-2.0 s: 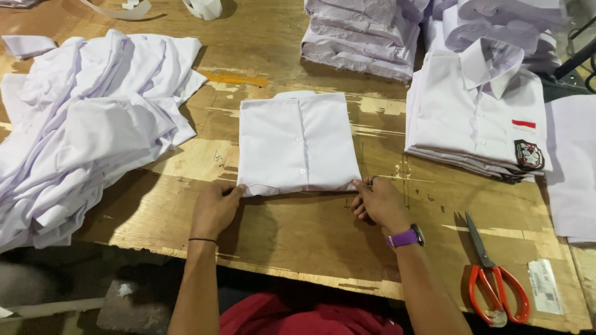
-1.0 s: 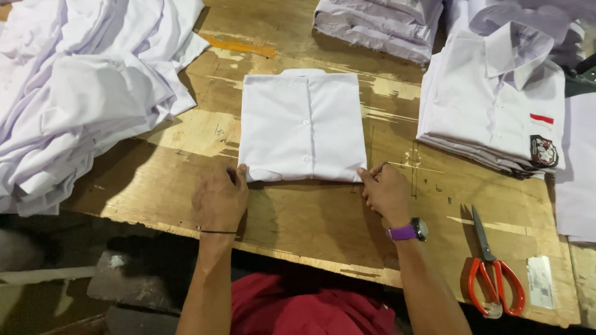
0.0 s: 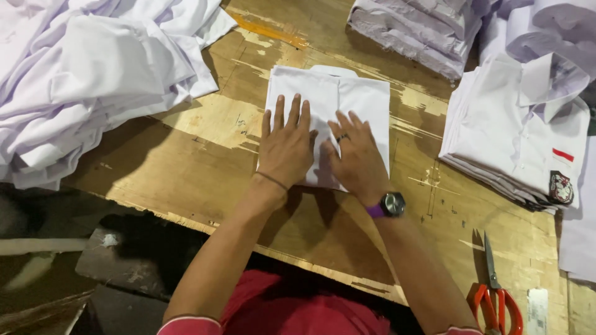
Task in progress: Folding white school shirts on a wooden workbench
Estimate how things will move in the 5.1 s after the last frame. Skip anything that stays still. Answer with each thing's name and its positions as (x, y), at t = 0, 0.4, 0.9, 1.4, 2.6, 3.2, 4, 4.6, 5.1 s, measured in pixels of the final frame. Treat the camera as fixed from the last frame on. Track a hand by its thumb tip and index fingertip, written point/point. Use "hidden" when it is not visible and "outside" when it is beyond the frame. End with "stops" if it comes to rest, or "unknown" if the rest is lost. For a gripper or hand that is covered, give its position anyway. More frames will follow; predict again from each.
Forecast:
folded white school shirt with badge: (326, 128) (325, 126) (326, 131) (324, 130) (323, 162) (305, 191) (327, 165) (324, 155) (320, 154)
left hand: (317, 133)/(306, 104) (312, 121)/(292, 98) (332, 93)/(318, 72) (334, 96)/(320, 70) (261, 200)/(244, 179) (227, 211)/(200, 177) (299, 126)/(291, 119) (276, 119)/(274, 111) (265, 124)/(265, 114)
right hand: (323, 142)/(330, 122) (323, 121)/(338, 104) (335, 99)/(346, 83) (337, 97)/(347, 80) (365, 229)/(382, 201) (328, 231)/(342, 224) (389, 144)/(397, 145) (290, 137)/(295, 130) (286, 129)/(294, 122)

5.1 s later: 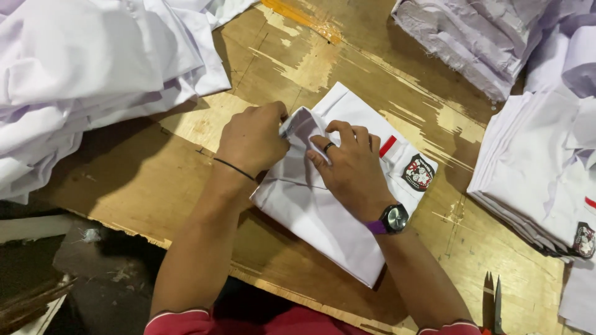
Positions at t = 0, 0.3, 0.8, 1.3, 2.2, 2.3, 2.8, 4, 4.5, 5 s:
folded white school shirt with badge: (343, 184) (341, 184) (348, 186) (358, 185) (364, 184) (363, 184) (360, 183) (351, 184) (357, 185) (352, 182)
left hand: (282, 140)/(282, 125) (284, 127)/(279, 116) (274, 192)/(267, 175) (271, 192)/(263, 186) (269, 192)/(261, 191) (268, 194)/(261, 197) (262, 193)/(252, 194) (337, 152)/(331, 114) (340, 167)/(313, 156) (329, 171)/(330, 166)
right hand: (307, 152)/(316, 140) (293, 164)/(299, 149) (300, 154)/(308, 155) (291, 155)/(300, 155) (299, 153)/(307, 154) (297, 153)/(306, 155) (285, 165)/(291, 150) (363, 184)/(377, 147) (348, 189)/(347, 172) (355, 181)/(353, 175)

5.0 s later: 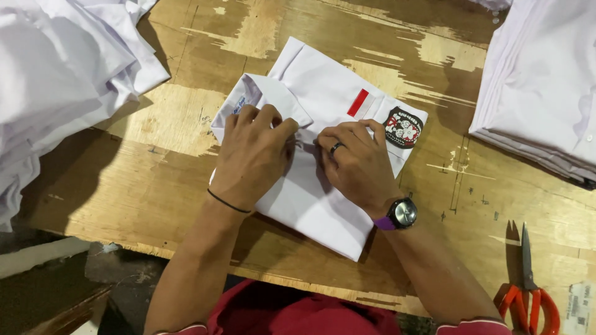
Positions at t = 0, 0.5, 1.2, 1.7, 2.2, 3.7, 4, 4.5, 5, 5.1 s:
folded white school shirt with badge: (319, 149) (319, 149) (321, 150) (320, 150) (321, 148) (322, 150) (325, 153) (322, 153) (321, 163) (323, 164)
left hand: (289, 141)/(287, 136) (286, 134)/(291, 133) (268, 138)/(267, 127) (263, 138)/(265, 129) (283, 133)/(272, 128) (296, 138)/(273, 113) (297, 116)/(259, 98) (283, 108)/(245, 72) (326, 60)/(308, 52) (330, 61)/(315, 51)
right hand: (324, 147)/(319, 141) (334, 157)/(322, 144) (295, 128)/(286, 123) (274, 126)/(283, 120) (279, 118)/(281, 105) (339, 165)/(348, 168) (381, 135)/(383, 130) (399, 116)/(410, 112) (395, 126)/(404, 132) (397, 130)/(407, 140)

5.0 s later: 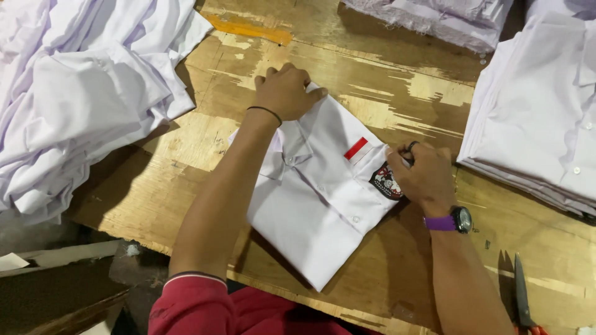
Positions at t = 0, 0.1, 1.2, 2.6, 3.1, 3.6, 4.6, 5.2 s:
folded white school shirt with badge: (317, 184) (318, 185) (306, 203) (309, 201) (307, 207) (311, 211) (316, 211) (309, 215)
left hand: (322, 94)/(309, 88) (327, 96)/(316, 87) (268, 214)/(256, 168) (283, 250)/(255, 207) (230, 279)/(227, 257) (243, 290)/(239, 267) (275, 192)/(263, 159) (221, 209)/(218, 168)
right hand: (384, 153)/(394, 159) (386, 157)/(397, 167) (343, 193)/(363, 169) (331, 186)/(349, 150) (383, 224)/(399, 199) (380, 242)/(380, 246) (373, 186)/(378, 164) (375, 216)/(403, 185)

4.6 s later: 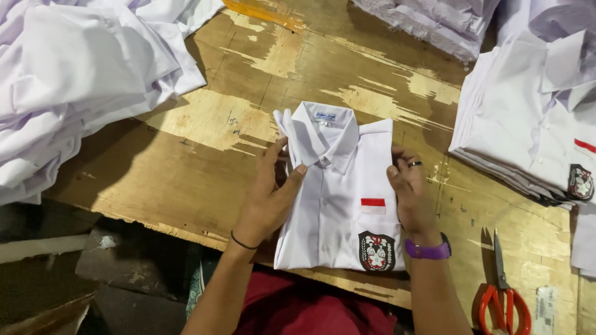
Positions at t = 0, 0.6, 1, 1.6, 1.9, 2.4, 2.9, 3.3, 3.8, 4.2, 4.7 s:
left hand: (301, 170)/(284, 140) (240, 188)/(241, 145) (308, 187)/(290, 146) (308, 168)/(289, 134) (307, 171)/(290, 134) (284, 225)/(261, 184) (270, 229)/(245, 206) (260, 245)/(239, 239) (269, 204)/(253, 212) (282, 156)/(259, 143) (308, 196)/(274, 163)
right hand: (392, 167)/(391, 149) (388, 197)/(410, 169) (356, 174)/(376, 145) (347, 163)/(369, 138) (365, 162)/(372, 142) (409, 151)/(400, 149) (412, 154)/(404, 154) (394, 160)/(409, 191) (395, 159)/(392, 164) (398, 160)/(397, 155) (392, 163)/(389, 145)

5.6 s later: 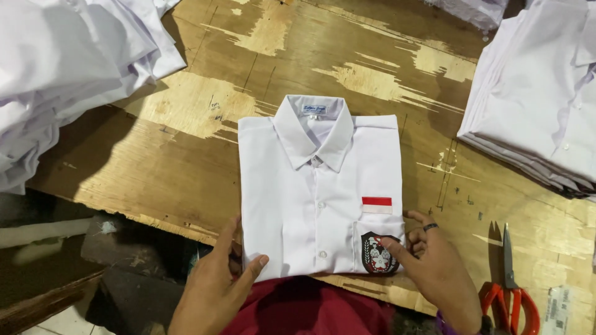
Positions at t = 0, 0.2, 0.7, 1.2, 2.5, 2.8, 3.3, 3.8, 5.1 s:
left hand: (263, 261)/(240, 213) (268, 260)/(243, 220) (275, 263)/(248, 216) (283, 237)/(283, 213) (316, 154)/(310, 113) (335, 177)/(321, 121) (267, 212)/(245, 163) (256, 236)/(231, 194) (311, 234)/(277, 185)
right hand: (383, 236)/(409, 213) (371, 238)/(403, 212) (360, 258)/(390, 212) (391, 220)/(389, 203) (315, 149)/(335, 116) (354, 185)/(363, 152) (390, 246)/(409, 216) (401, 226)/(393, 247) (347, 230)/(368, 192)

